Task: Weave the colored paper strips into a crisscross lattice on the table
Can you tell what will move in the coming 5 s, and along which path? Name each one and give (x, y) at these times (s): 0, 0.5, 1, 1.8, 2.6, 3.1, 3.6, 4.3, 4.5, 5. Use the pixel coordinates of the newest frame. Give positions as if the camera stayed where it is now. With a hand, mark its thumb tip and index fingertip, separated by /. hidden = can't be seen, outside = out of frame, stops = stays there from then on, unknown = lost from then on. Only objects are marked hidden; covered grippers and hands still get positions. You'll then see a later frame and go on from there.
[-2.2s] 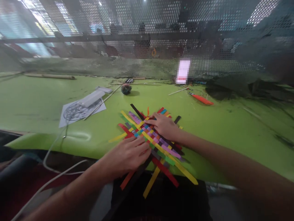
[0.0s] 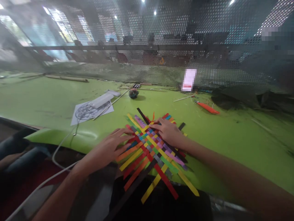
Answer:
left hand: (130, 143)/(135, 138) (143, 152)/(148, 153) (143, 155)/(150, 152) (137, 144)/(138, 138) (148, 158)/(150, 155) (146, 160)/(151, 155) (148, 125)/(147, 124) (150, 127)/(152, 126) (150, 126)/(152, 127) (150, 128)/(151, 130)
right hand: (159, 129)/(149, 127) (158, 128)/(149, 127) (158, 128)/(149, 127) (159, 128)/(149, 126) (157, 129)/(149, 127) (158, 129)/(149, 127) (157, 129)/(149, 127) (158, 129)/(151, 127) (159, 128)/(153, 128) (162, 128)/(157, 121)

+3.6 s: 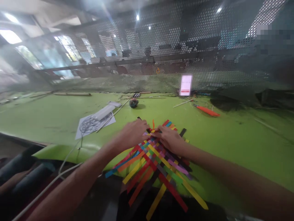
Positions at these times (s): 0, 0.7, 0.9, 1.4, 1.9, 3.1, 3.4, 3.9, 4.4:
left hand: (148, 134)/(147, 132) (150, 135)/(153, 134) (150, 135)/(152, 135) (150, 136)/(152, 138) (152, 136)/(156, 136) (150, 133)/(155, 132) (149, 132)/(154, 132) (150, 133)/(153, 132) (150, 133)/(156, 134)
right hand: (157, 137)/(150, 135) (159, 137)/(152, 135) (159, 136)/(153, 136) (162, 136)/(156, 129) (169, 124)/(167, 121) (169, 126)/(164, 124) (168, 125)/(161, 121) (170, 126)/(163, 120) (170, 127)/(165, 121)

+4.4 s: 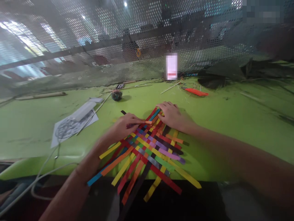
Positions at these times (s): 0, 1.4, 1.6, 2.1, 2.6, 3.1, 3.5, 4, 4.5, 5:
woven lattice of colored paper strips: (144, 139) (144, 140) (144, 140) (144, 141) (143, 142) (142, 143) (143, 143) (143, 142) (146, 133) (145, 122)
left hand: (138, 124)/(145, 123) (138, 123)/(144, 123) (139, 124)/(145, 123) (141, 127)/(146, 122) (143, 130)/(147, 123) (143, 130)/(147, 123) (144, 132)/(148, 124) (145, 132)/(149, 125) (144, 125)/(146, 119) (143, 117)/(144, 112)
right hand: (160, 113)/(154, 109) (156, 112)/(149, 105) (156, 113)/(150, 104) (160, 129)/(158, 126) (159, 128)/(156, 131) (161, 127)/(155, 127) (167, 135)/(156, 121) (165, 136)/(158, 136) (169, 151)/(157, 148) (170, 130)/(161, 130)

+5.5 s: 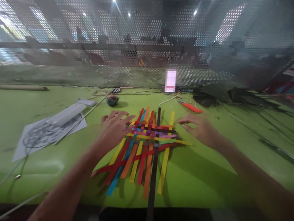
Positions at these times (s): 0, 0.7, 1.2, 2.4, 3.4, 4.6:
left hand: (132, 124)/(134, 118) (145, 157)/(153, 153) (139, 153)/(153, 151) (141, 153)/(153, 153) (135, 146)/(144, 145) (110, 141)/(115, 140)
right hand: (182, 124)/(177, 124) (172, 117)/(169, 111) (167, 119)/(164, 117) (161, 118)/(159, 117) (174, 154)/(166, 150) (173, 150)/(168, 148)

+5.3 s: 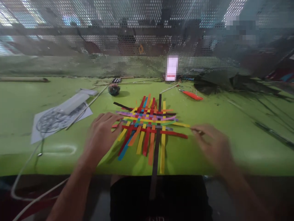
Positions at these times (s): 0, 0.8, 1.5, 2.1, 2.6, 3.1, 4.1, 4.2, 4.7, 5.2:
right hand: (195, 130)/(190, 129) (149, 130)/(147, 129) (146, 126)/(145, 127) (147, 126)/(146, 128) (147, 127)/(145, 128) (190, 90)/(186, 91) (196, 96)/(192, 95) (197, 95)/(193, 94) (198, 96)/(193, 94) (210, 95)/(205, 96)

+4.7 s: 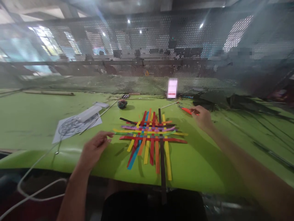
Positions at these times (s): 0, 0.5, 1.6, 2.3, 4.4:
orange utility knife: (189, 111) (189, 111) (191, 113) (193, 111) (196, 110)
right hand: (193, 113)/(188, 111) (205, 113)/(200, 113) (201, 109)/(200, 103) (197, 113)/(195, 111) (199, 112)/(196, 109)

